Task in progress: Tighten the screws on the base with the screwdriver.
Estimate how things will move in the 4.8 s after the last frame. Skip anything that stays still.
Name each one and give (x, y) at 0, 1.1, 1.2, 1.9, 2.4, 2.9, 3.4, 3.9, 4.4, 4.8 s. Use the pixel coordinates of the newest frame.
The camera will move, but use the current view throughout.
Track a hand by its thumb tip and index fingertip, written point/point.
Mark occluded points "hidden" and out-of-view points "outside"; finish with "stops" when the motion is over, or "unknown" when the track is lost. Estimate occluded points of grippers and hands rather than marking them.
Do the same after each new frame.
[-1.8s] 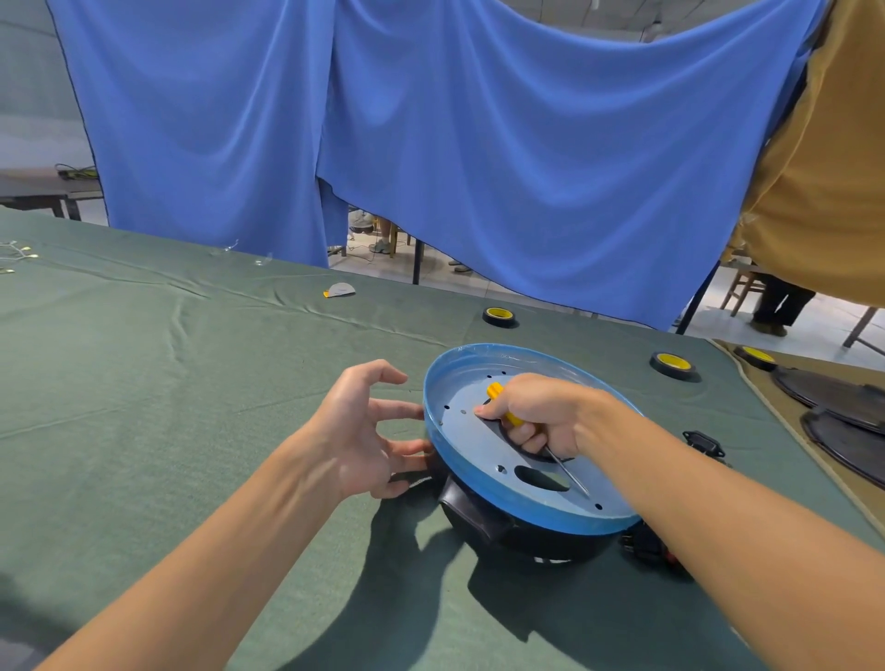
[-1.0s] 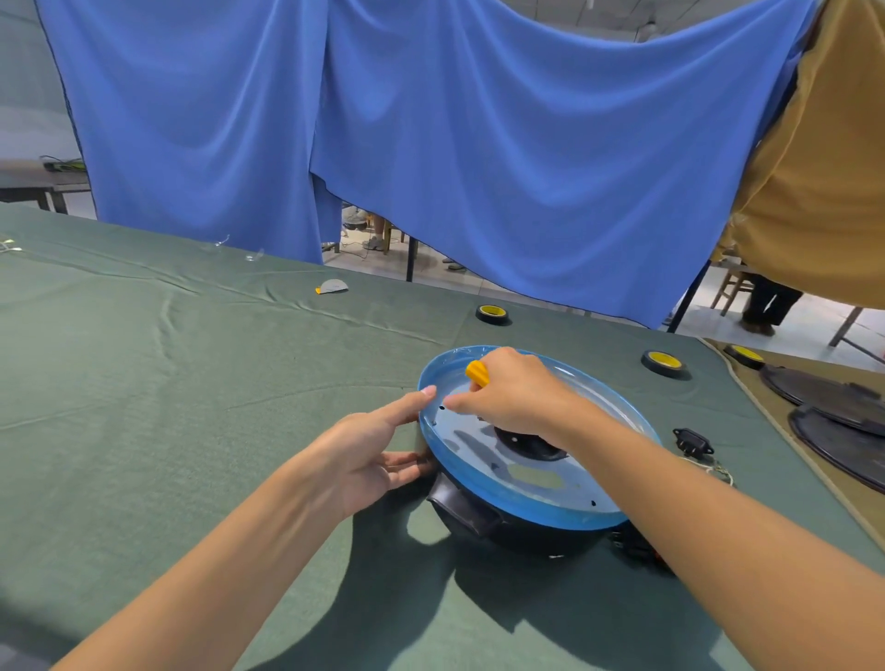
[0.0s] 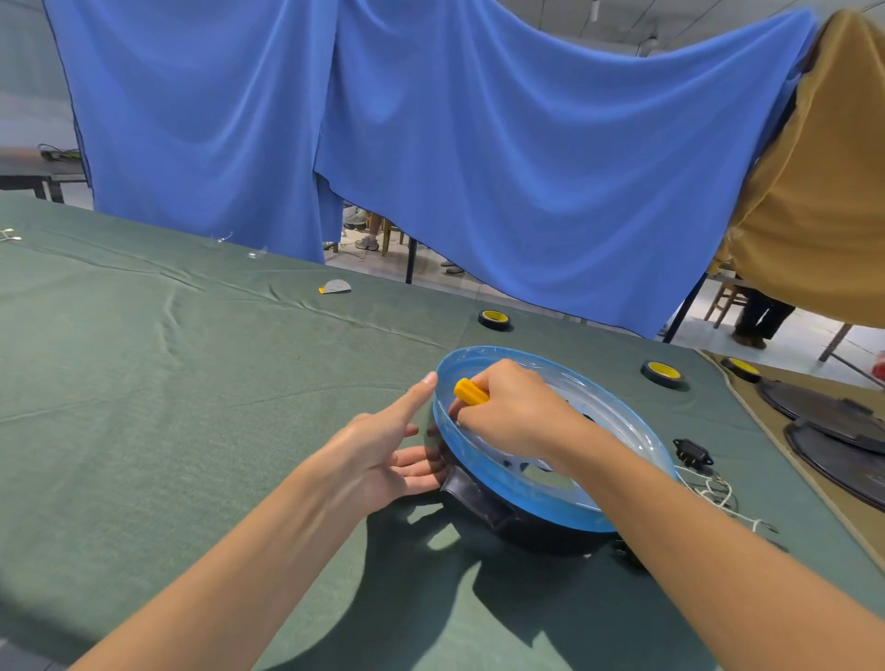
round blue and black appliance base: (550, 447) (565, 432) (566, 434) (568, 440) (568, 440) (568, 440) (562, 433) (573, 428) stops
yellow-handled screwdriver: (484, 403) (486, 574) (581, 602) (516, 582) stops
small metal nut: hidden (444, 479) (444, 479) hidden hidden hidden (444, 439) (458, 439) (469, 416) hidden
left hand: (452, 381)/(428, 428) (445, 380)/(441, 396) (443, 387)/(441, 393) (417, 437)/(431, 407) (408, 467)/(439, 420) (418, 463)/(440, 422) (436, 456)/(452, 419) (453, 452)/(462, 415) (465, 430)/(464, 403) (461, 431)/(458, 413)
right hand: (461, 411)/(483, 423) (433, 547)/(438, 525) (434, 526)/(431, 503) (417, 502)/(420, 502) (434, 483)/(423, 487) (434, 473)/(422, 451) (473, 444)/(519, 353) (507, 449)/(501, 364) (520, 434)/(507, 343) (508, 444)/(498, 357)

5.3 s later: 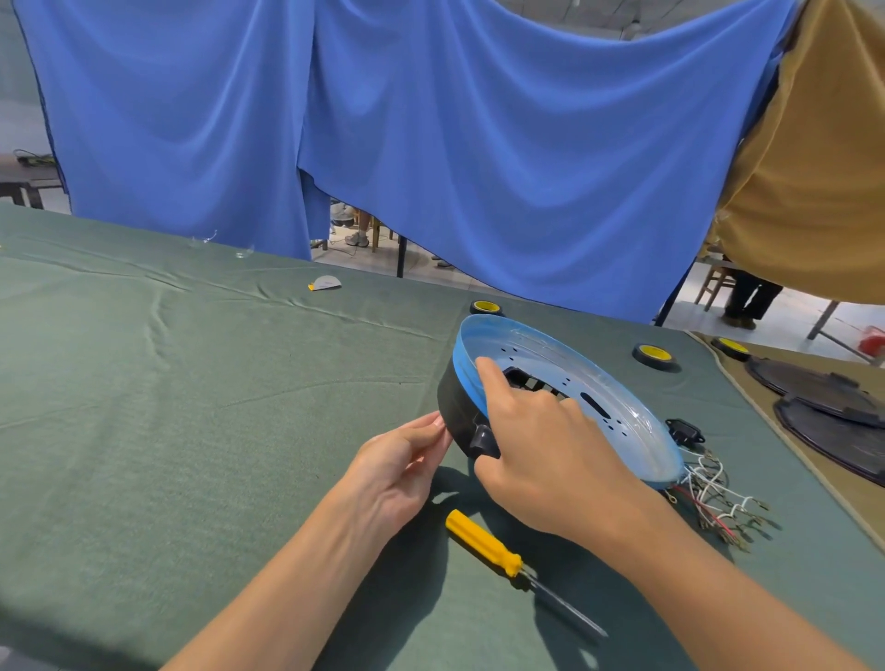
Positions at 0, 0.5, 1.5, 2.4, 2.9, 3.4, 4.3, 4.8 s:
round blue and black appliance base: (557, 415) (554, 416) (538, 432) (541, 435) (544, 435) (542, 431) (524, 420) (526, 419)
small metal screw: hidden hidden hidden hidden hidden (441, 408) (436, 378) (438, 379)
left hand: (444, 437)/(452, 422) (439, 436)/(445, 418) (425, 397)/(421, 429) (434, 407)/(418, 428) (435, 410)/(422, 441) (441, 402)/(410, 421) (439, 370)/(407, 392) (442, 368)/(409, 392)
right hand: (471, 433)/(472, 342) (467, 435)/(467, 344) (449, 489)/(436, 387) (450, 404)/(422, 407) (444, 404)/(433, 416) (452, 389)/(439, 404) (440, 358)/(431, 367) (443, 359)/(436, 368)

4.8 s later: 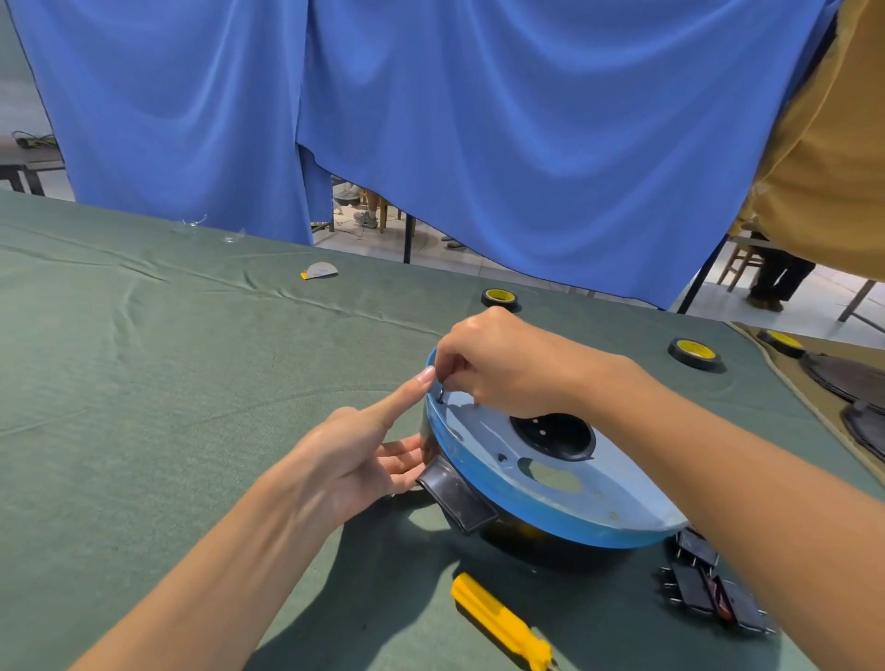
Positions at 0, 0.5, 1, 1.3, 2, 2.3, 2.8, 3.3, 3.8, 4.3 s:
left hand: (446, 388)/(408, 409) (444, 388)/(412, 414) (442, 386)/(410, 410) (442, 387)/(415, 411) (445, 389)/(411, 417) (443, 380)/(419, 415) (436, 379)/(445, 413) (438, 380)/(423, 420) (438, 382)/(413, 418) (439, 388)/(406, 418)
right hand: (449, 371)/(439, 381) (449, 367)/(436, 379) (444, 378)/(441, 389) (432, 390)/(440, 392) (450, 372)/(441, 382) (450, 375)/(446, 384) (430, 390)/(448, 408) (442, 387)/(443, 400) (431, 391)/(446, 407) (444, 394)/(436, 404)

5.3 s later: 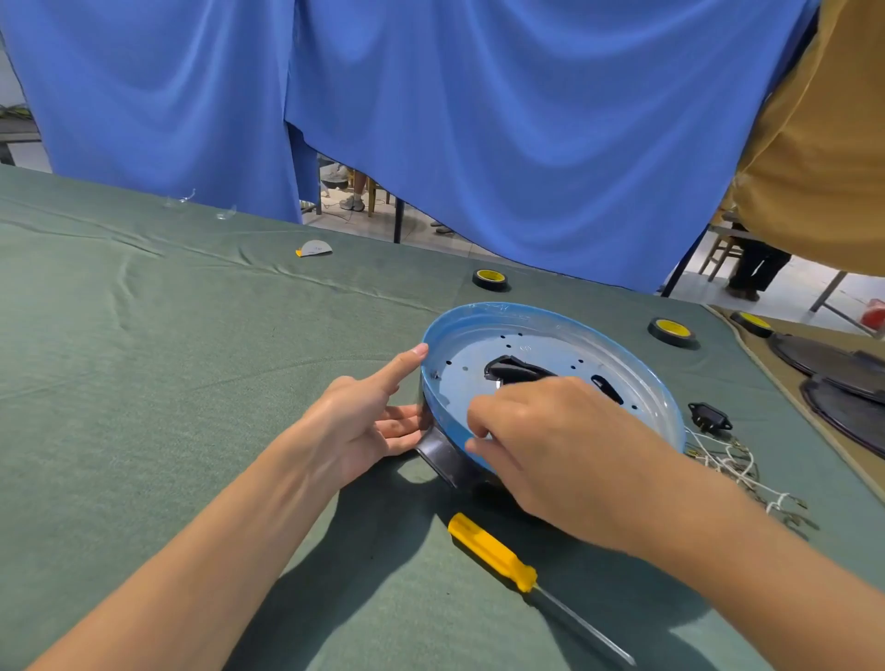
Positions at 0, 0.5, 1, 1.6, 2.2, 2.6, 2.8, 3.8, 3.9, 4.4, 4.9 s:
yellow-handled screwdriver: (527, 578) (453, 540) (512, 308) (461, 304) (455, 310) (465, 312) (458, 310) (451, 311) (453, 313) (459, 318) (461, 320)
left hand: (435, 354)/(404, 385) (438, 353)/(401, 387) (447, 366)/(408, 384) (448, 362)/(406, 390) (446, 354)/(405, 390) (448, 354)/(410, 391) (449, 351)/(401, 379) (437, 356)/(436, 374) stops
right hand: (461, 445)/(482, 445) (491, 572)/(483, 561) (524, 247)/(523, 216) (466, 254)/(466, 223) (452, 262)/(454, 243) (463, 260)/(505, 276) (443, 272)/(458, 280) (429, 277)/(473, 282) (440, 267)/(478, 268) (441, 271)/(481, 276) (433, 288)/(484, 295)

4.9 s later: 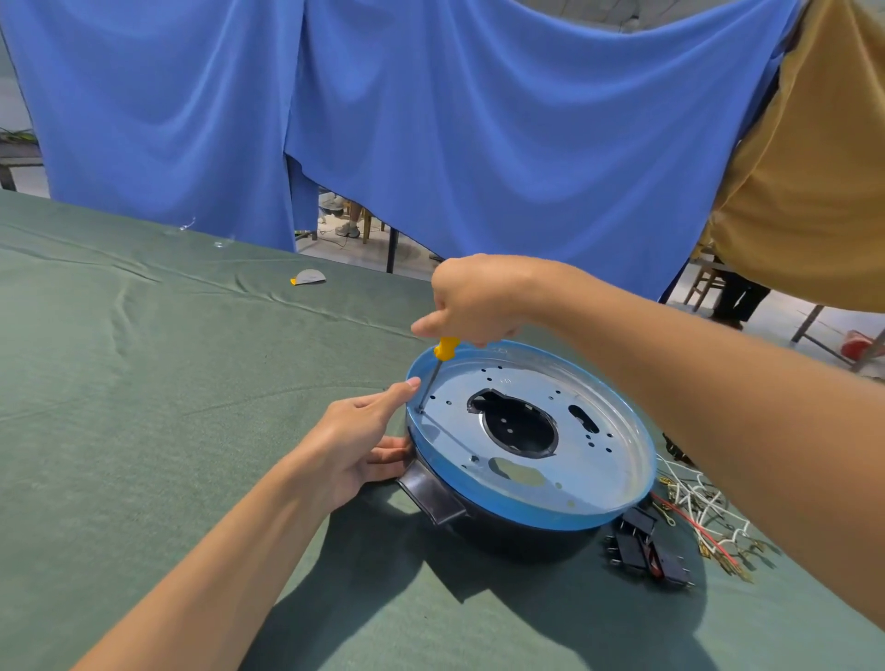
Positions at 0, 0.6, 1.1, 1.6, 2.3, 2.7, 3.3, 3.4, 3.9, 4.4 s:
left hand: (422, 377)/(421, 397) (421, 375)/(422, 398) (424, 378)/(423, 403) (428, 383)/(425, 404) (430, 387)/(425, 407) (431, 387)/(425, 409) (429, 386)/(425, 409) (430, 387)/(425, 409) (429, 394)/(426, 412) (433, 394)/(425, 406)
right hand: (418, 322)/(464, 330) (416, 321)/(453, 330) (440, 307)/(460, 335) (443, 320)/(454, 345) (430, 342)/(462, 334) (444, 332)/(469, 353) (449, 325)/(458, 347) (451, 327)/(464, 351) (428, 345)/(436, 352) (442, 316)/(462, 342)

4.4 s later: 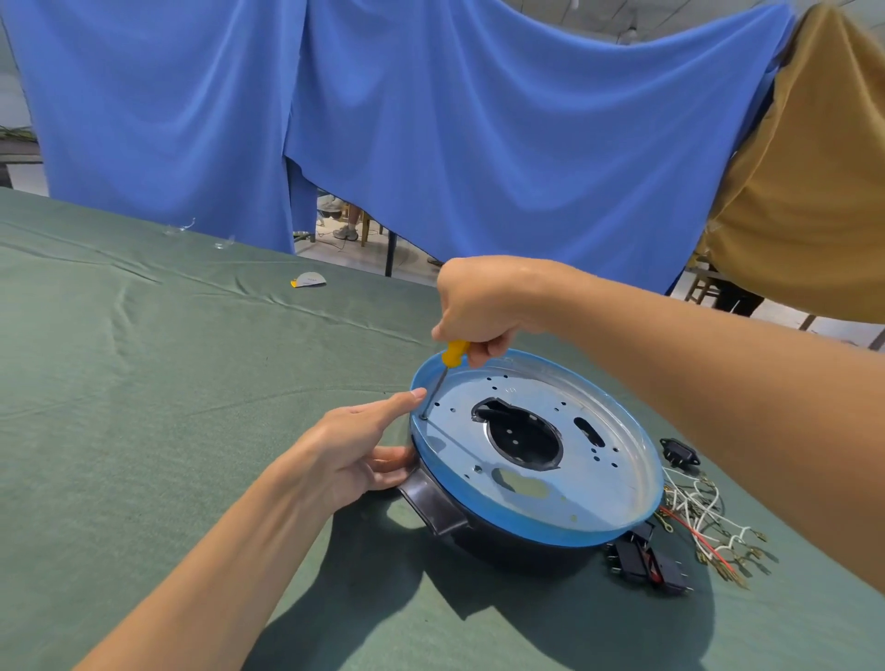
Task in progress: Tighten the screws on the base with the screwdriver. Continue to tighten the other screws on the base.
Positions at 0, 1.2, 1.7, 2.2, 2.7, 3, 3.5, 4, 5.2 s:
round blue and black appliance base: (531, 454) (530, 458) (532, 455) (524, 458) (517, 458) (520, 456) (521, 459) (520, 461) (453, 330)
yellow-handled screwdriver: (452, 357) (540, 549) (537, 597) (595, 411) (606, 415) (624, 419) (635, 421) (637, 423) (672, 449)
left hand: (434, 398)/(426, 410) (409, 442)/(422, 456) (415, 442)/(425, 454) (405, 418)/(409, 418) (413, 414)/(407, 413) (417, 425)/(419, 420) (418, 424)/(419, 415) (423, 416)/(421, 414) (418, 329)/(467, 280)
right hand: (444, 322)/(464, 347) (513, 556)/(568, 537) (512, 543)/(566, 553) (571, 402)/(617, 454) (595, 412)/(601, 454) (606, 418)/(618, 470) (610, 424)/(630, 472) (620, 429)/(626, 480) (622, 440)/(611, 495)

